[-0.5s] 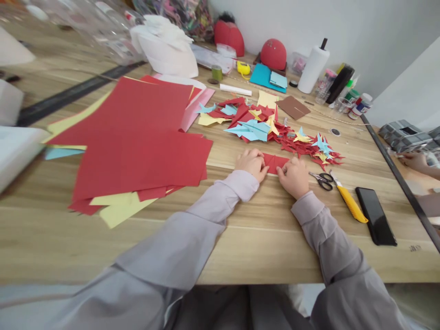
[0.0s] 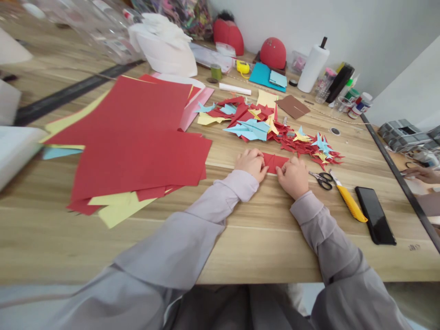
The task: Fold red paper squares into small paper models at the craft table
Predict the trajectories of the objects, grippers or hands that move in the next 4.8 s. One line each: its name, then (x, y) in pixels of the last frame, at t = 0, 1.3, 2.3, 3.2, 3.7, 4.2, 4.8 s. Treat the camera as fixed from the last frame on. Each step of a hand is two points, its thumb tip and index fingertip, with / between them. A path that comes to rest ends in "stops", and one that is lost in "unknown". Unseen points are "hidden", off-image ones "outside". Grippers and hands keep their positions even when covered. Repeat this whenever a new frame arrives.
left hand: (267, 167)/(263, 171) (269, 168)/(274, 162) (270, 168)/(273, 163) (262, 170)/(261, 171) (264, 169)/(263, 167) (255, 168)/(258, 161) (263, 169)/(265, 164)
right hand: (277, 168)/(281, 174) (277, 168)/(275, 159) (287, 177)/(279, 178) (270, 185)/(264, 177) (268, 182)/(264, 170) stops

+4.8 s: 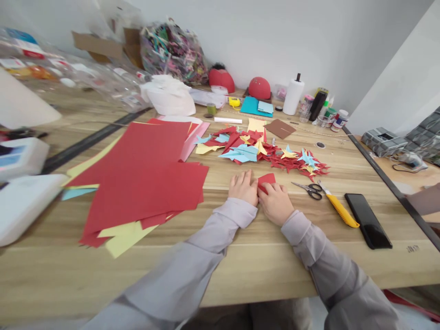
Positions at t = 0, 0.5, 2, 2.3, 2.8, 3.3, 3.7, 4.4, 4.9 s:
left hand: (256, 187)/(258, 181) (254, 188)/(256, 182) (259, 197)/(261, 188) (259, 194)/(261, 189) (268, 201)/(266, 197) (269, 203)/(271, 195) (270, 202)/(269, 198) (271, 202)/(269, 200) (263, 193)/(266, 188)
right hand: (258, 198)/(255, 188) (259, 198)/(256, 186) (265, 196)/(259, 188) (276, 191)/(274, 187) (272, 190)/(272, 185) (270, 187)/(271, 178) (275, 187)/(271, 179) (273, 198)/(272, 199) (268, 198)/(266, 190)

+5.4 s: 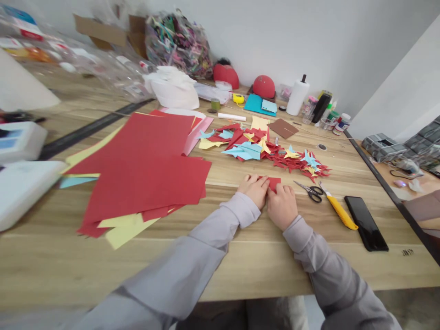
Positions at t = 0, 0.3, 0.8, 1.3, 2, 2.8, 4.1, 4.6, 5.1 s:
small folded red paper square: (272, 184) (271, 183) (266, 184) (266, 185) (265, 181) (262, 181) (265, 188) stops
left hand: (267, 191)/(269, 182) (266, 190)/(268, 183) (266, 199)/(264, 198) (264, 199)/(263, 195) (268, 200)/(266, 197) (268, 201)/(268, 198) (261, 189)/(262, 186) stops
right hand: (269, 197)/(267, 187) (269, 196)/(267, 188) (266, 194)/(267, 188) (273, 192)/(271, 187) (272, 195)/(268, 188) (270, 188)/(267, 179) (267, 198)/(265, 194) (269, 186)/(267, 180) (264, 203)/(264, 207)

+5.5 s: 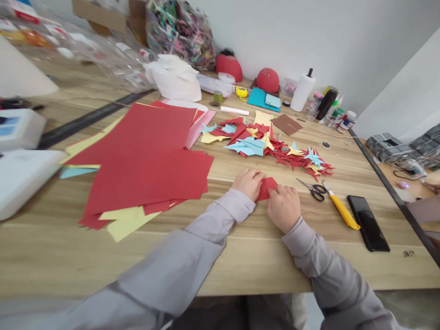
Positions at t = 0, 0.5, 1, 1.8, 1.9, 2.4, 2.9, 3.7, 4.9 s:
left hand: (260, 181)/(264, 176) (253, 180)/(262, 174) (269, 179)/(268, 173) (268, 180)/(269, 180) (267, 180)/(269, 180) (265, 179)/(267, 181) (265, 177)/(266, 179) (270, 177)/(268, 180) (270, 180)/(269, 182)
right hand: (269, 195)/(270, 194) (270, 191)/(272, 182) (286, 175)/(270, 181) (271, 183)/(268, 180) (270, 184)/(267, 178) (271, 186)/(264, 180) (272, 186)/(265, 181) (272, 186)/(267, 179) (266, 186)/(270, 191)

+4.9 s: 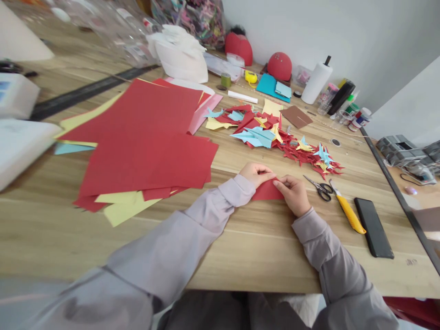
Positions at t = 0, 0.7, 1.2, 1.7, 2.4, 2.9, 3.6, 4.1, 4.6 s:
small folded red paper square: (267, 190) (268, 188) (267, 186) (267, 189) (266, 188) (268, 189) (268, 185) (269, 183) (268, 181)
left hand: (277, 175)/(275, 177) (278, 175)/(276, 177) (277, 168)/(275, 176) (279, 176)/(275, 173) (277, 174)/(276, 168) (280, 175)/(276, 171) (281, 177)/(277, 173) (279, 182)/(276, 171) (280, 178)/(274, 167)

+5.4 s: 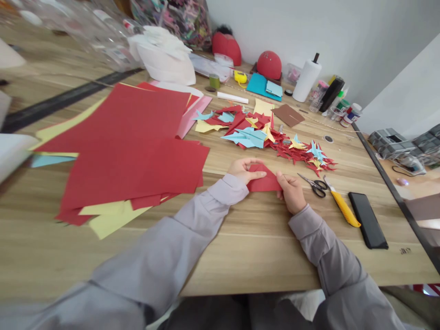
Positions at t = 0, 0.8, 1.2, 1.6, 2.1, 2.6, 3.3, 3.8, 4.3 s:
small folded red paper square: (263, 180) (263, 185) (263, 183) (266, 193) (266, 188) (265, 190) (263, 183) (264, 182) (266, 182)
left hand: (270, 175)/(265, 163) (272, 184)/(270, 170) (272, 182)/(270, 167) (272, 191)/(273, 172) (272, 188)/(273, 169) (273, 188)/(273, 171) (272, 181)/(268, 165) (274, 178)/(268, 170) (275, 173)/(270, 167)
right hand: (278, 172)/(279, 192) (269, 178)/(274, 189) (272, 176)/(275, 187) (268, 179)/(273, 187) (273, 175)/(275, 186) (271, 175)/(275, 185) (270, 177)/(275, 189) (271, 176)/(273, 183) (271, 176)/(272, 179)

